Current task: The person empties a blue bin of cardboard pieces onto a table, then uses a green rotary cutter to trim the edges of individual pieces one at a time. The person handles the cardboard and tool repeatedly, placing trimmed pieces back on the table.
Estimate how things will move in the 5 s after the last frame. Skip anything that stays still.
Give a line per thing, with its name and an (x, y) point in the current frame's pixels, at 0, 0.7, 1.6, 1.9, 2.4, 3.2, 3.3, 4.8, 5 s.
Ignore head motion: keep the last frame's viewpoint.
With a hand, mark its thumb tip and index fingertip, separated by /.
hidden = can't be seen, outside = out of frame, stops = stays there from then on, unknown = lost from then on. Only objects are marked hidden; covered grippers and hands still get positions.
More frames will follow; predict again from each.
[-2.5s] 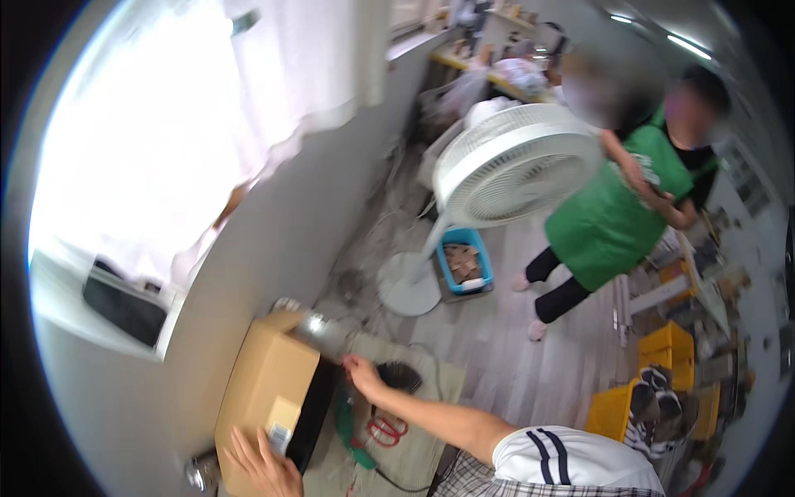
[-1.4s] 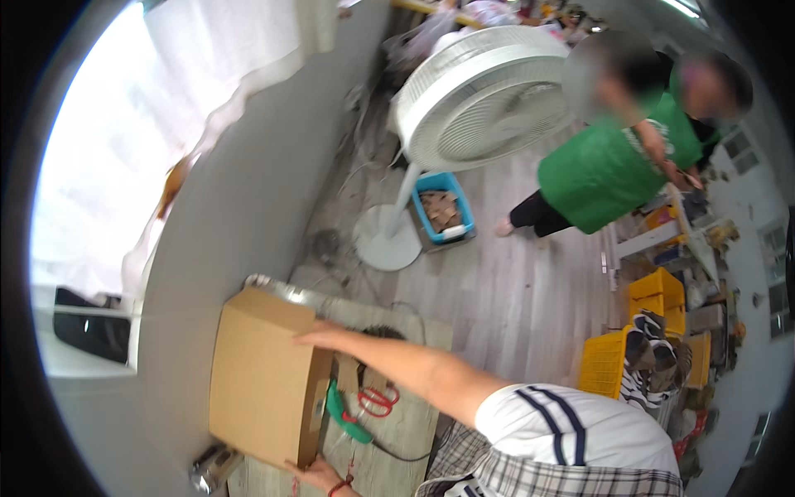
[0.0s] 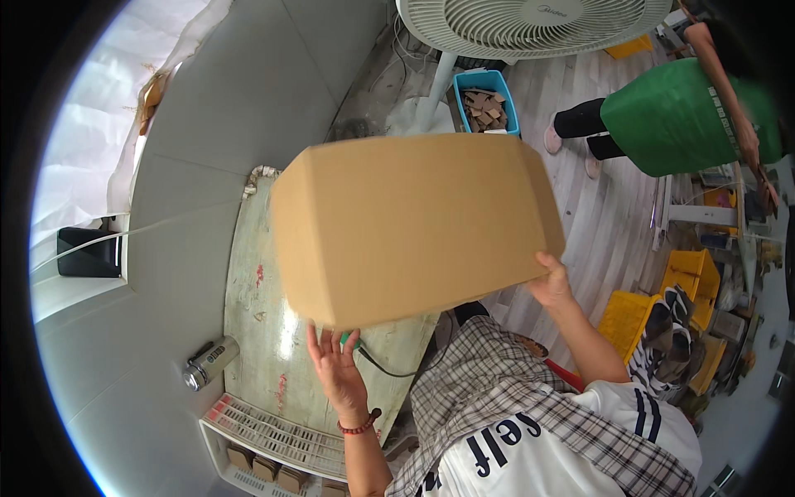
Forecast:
brown cardboard box: (416, 230) (520, 222) (473, 188) (495, 223) (476, 232) stops
banded bundle of black-tipped brown pieces: (376, 254) (376, 254) (376, 254) (375, 262) (380, 256) (406, 268) (404, 267) (299, 353) (295, 343)
left hand: (324, 359)/(314, 325) (374, 340)/(368, 329) (363, 313)/(346, 306) (379, 291)/(354, 282) (382, 276)/(382, 268) (401, 296)/(410, 277) (400, 295)/(408, 275) (317, 366)/(308, 360) (318, 357)/(307, 352)
right hand: (540, 254)/(525, 241) (560, 259)/(555, 256) (489, 237)/(484, 234) (481, 241)/(479, 242) (458, 309)/(456, 297) stops

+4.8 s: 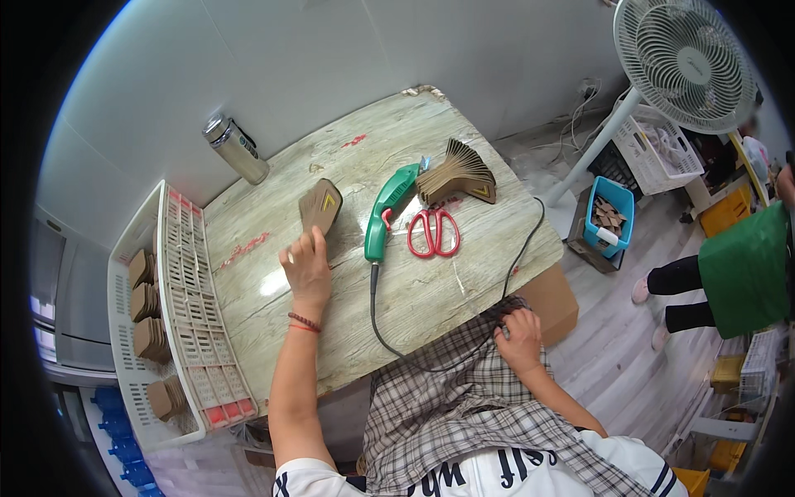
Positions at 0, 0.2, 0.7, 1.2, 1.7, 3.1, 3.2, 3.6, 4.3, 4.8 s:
banded bundle of black-tipped brown pieces: (319, 209) (324, 203) (380, 150) (393, 137) stops
green electric cutter: (389, 209) (389, 209) (389, 209) (385, 205) (405, 174) (420, 169) (420, 170) (425, 169) (415, 169) (385, 185)
blue plastic bin: (609, 215) (609, 215) (609, 215) (609, 215) (609, 215) (604, 231) (599, 243) (603, 255) (629, 264) (592, 204)
large heap of loose brown pieces: (607, 217) (607, 217) (607, 217) (607, 217) (607, 217) (602, 234) (597, 245) (601, 256) (639, 271) (614, 213)
left hand: (314, 250)/(316, 226) (322, 249)/(322, 225) (358, 195)/(365, 169) (379, 251)/(377, 220) (398, 218)/(393, 192) (402, 217)/(385, 197) (399, 217)/(384, 196) (399, 217)/(388, 194) (411, 216)/(397, 192) (332, 295)/(326, 278)
right hand: (500, 330)/(504, 321) (500, 330)/(504, 321) (498, 333)/(503, 325) (512, 316)/(524, 301) (556, 270)/(548, 270) (599, 260)/(595, 265) (594, 274)/(589, 279) (597, 280)/(591, 286) (645, 315)/(641, 309) (679, 271)/(670, 260)

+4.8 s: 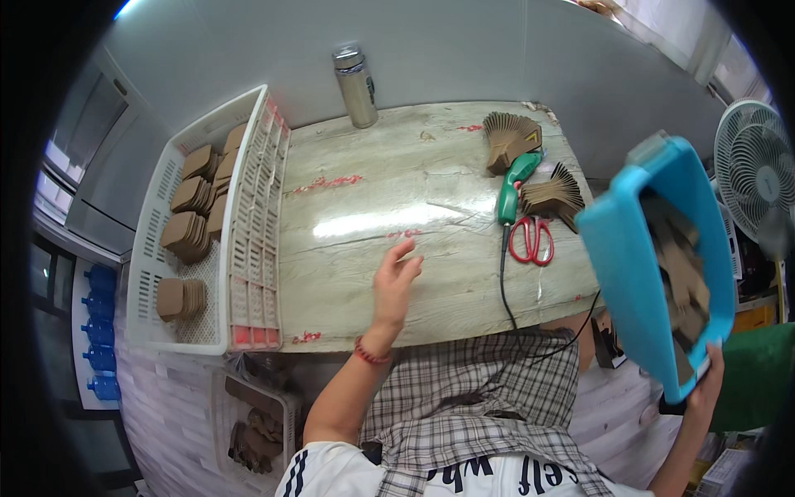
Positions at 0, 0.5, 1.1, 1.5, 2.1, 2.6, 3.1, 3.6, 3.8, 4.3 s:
blue plastic bin: (658, 263) (407, 174) (375, 197) (372, 211) (370, 209) (359, 194) (344, 205) stops
large heap of loose brown pieces: (677, 276) (414, 181) (384, 200) (374, 226) (378, 228) (358, 208) (344, 219) (345, 213) (346, 208) (344, 196)
left hand: (415, 259)/(411, 241) (279, 283)/(280, 261) (316, 197)/(301, 199) (320, 224)/(306, 201) (329, 217)/(289, 196) (306, 190)/(283, 169) (326, 181)/(326, 191) (339, 182)/(345, 188) (338, 182)/(342, 188) (336, 168)/(342, 170)
right hand: (710, 343)/(704, 333) (514, 156)/(519, 157) (471, 197)/(470, 203) (444, 238)/(442, 253) (345, 233)/(388, 182) (343, 225)/(383, 167) (338, 165)/(344, 180) (330, 175)/(334, 195) (329, 172)/(332, 194) (327, 163)/(333, 182)

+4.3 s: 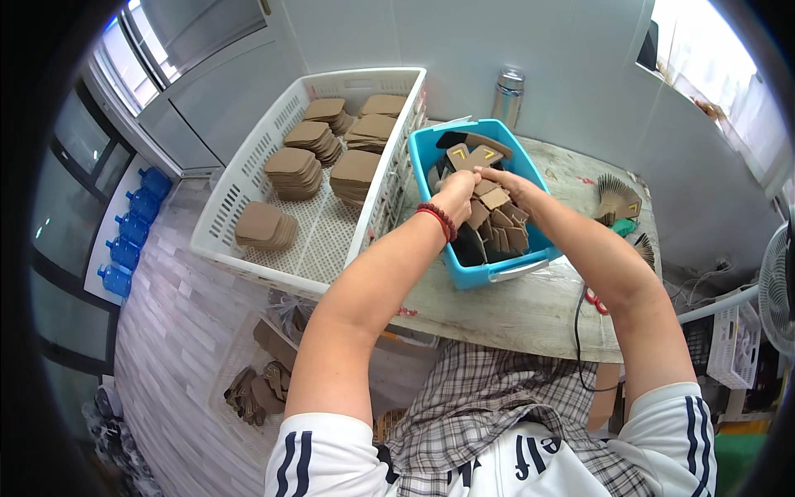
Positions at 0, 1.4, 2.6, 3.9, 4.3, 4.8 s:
blue plastic bin: (484, 203) (484, 203) (472, 205) (469, 205) (464, 215) (470, 208)
large heap of loose brown pieces: (482, 199) (584, 141) (567, 247) stops
small bunch of brown pieces: hidden (468, 229) (468, 229) (476, 182) (577, 206) (572, 225)
brown strip with black tip: hidden hidden hidden (438, 213) (444, 248) (431, 231)
left hand: (474, 172)/(476, 175) (576, 95)/(562, 105) (447, 233)/(413, 208) (435, 251)/(411, 218) (420, 267)/(396, 226) (432, 288)/(403, 228)
right hand: (476, 166)/(470, 182) (590, 89)/(576, 103) (578, 192)/(589, 203) (462, 180)/(467, 170) (569, 197)/(570, 194) (436, 238)/(464, 221)

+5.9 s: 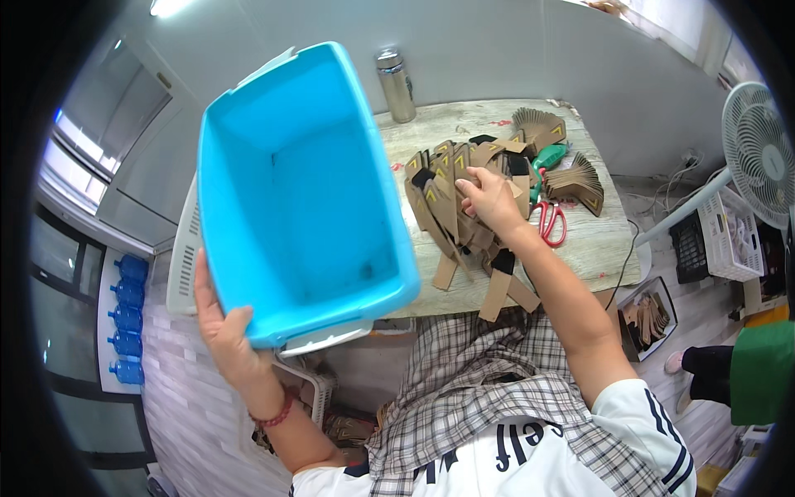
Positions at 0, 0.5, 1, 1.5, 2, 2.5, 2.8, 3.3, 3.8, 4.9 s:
fanned bundle of brown pieces: (574, 184) (574, 184) (574, 184) (574, 184) (570, 167) (581, 161) stops
green electric cutter: (543, 166) (543, 166) (543, 166) (543, 166) (543, 166) (543, 166) (543, 166) (544, 161) (554, 168) (551, 315)
blue plastic bin: (304, 199) (446, 87) (467, 97) (463, 100) (454, 102) stops
large heap of loose brown pieces: (470, 211) (470, 211) (470, 211) (470, 211) (470, 211) (470, 211) (464, 203) (446, 202) stops
brown strip with yellow chevron: (522, 293) (522, 293) (522, 293) (522, 293) (522, 293) (522, 293) (522, 293) (522, 293) (522, 293) (458, 283)
left hand: (248, 310)/(209, 246) (356, 101)/(365, 62) (411, 67)/(422, 49) (397, 71)/(396, 60) (367, 76)/(368, 69) (504, 313)/(513, 277) (491, 304)/(498, 273) (450, 286)/(454, 265) (441, 276)/(445, 269) (448, 273)/(435, 260)
right hand: (463, 180)/(467, 176) (525, 237)/(517, 231) (539, 268)/(537, 261) (545, 240)/(546, 227) (580, 185)/(570, 159) (550, 238)/(552, 228) (542, 224)/(545, 211) (521, 186)/(539, 174) (542, 185)/(549, 178) (548, 340)/(558, 325)

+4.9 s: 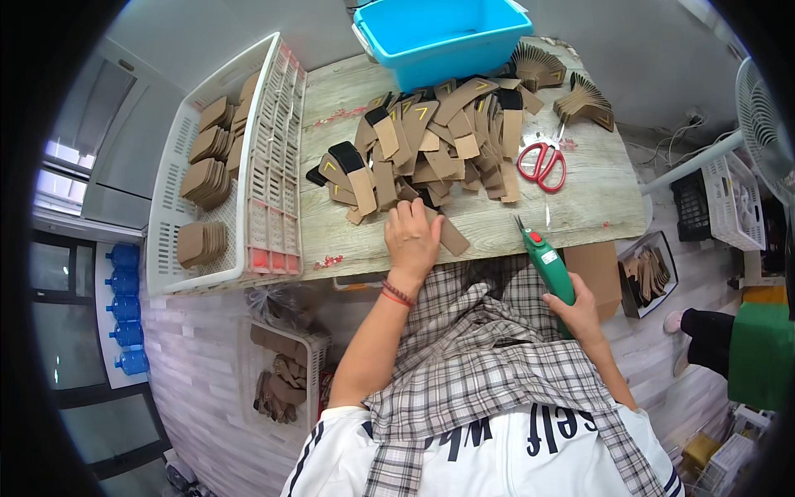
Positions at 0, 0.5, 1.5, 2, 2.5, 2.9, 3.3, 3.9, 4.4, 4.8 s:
green electric cutter: (550, 270) (543, 273) (564, 259) (563, 253) (563, 251) (564, 249) (566, 246) (562, 250) (563, 252) (559, 258)
brown strip with yellow chevron: (445, 231) (366, 224) (514, 207) (519, 209) (523, 216) (527, 223) (532, 238) (502, 242) (489, 232) (474, 222)
left hand: (433, 220)/(419, 206) (359, 235)/(358, 218) (499, 193)/(492, 192) (505, 196)/(500, 192) (509, 207)/(505, 204) (514, 215)/(511, 213) (519, 226)/(516, 225) (499, 221)/(502, 213) (492, 214)/(496, 208) (478, 213)/(481, 209)
right hand: (547, 297)/(558, 280) (541, 286)/(547, 272) (564, 276)/(564, 258) (565, 273)/(566, 255) (564, 270)/(565, 253) (565, 268)/(567, 251) (566, 266)/(568, 248) (564, 269)/(565, 252) (566, 274)/(566, 254) (563, 281)/(563, 259)

